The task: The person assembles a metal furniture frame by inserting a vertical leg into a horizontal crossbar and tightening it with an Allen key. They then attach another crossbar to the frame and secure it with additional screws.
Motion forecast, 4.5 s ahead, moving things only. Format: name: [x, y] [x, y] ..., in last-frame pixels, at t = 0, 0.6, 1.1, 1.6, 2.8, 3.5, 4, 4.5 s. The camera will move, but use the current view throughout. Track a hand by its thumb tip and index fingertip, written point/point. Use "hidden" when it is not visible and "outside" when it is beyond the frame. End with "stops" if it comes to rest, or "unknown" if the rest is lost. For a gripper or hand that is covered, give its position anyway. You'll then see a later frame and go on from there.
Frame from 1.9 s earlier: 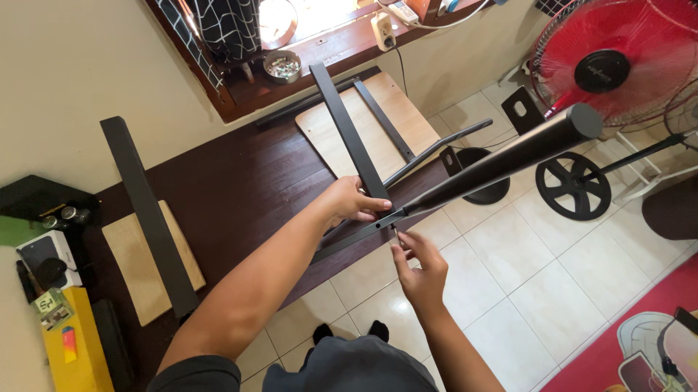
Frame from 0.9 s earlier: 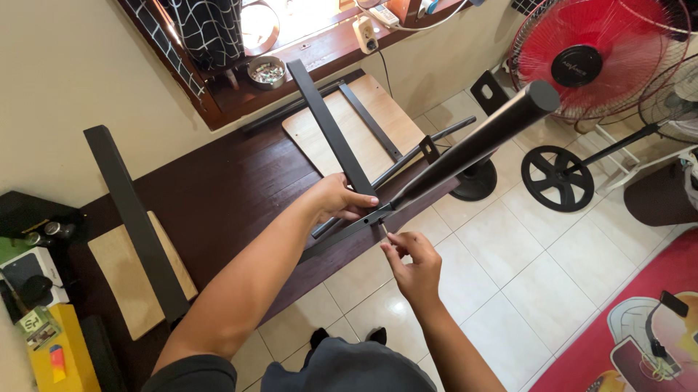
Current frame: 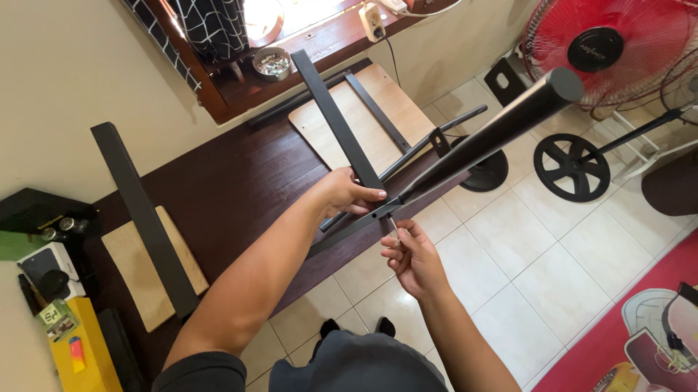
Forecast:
right hand: [403, 229]/[400, 225] [403, 241]/[401, 233] [401, 237]/[408, 238] [398, 233]/[406, 232] [411, 228]/[402, 226] [400, 234]/[395, 235] [403, 237]/[400, 233] [404, 237]/[402, 239]

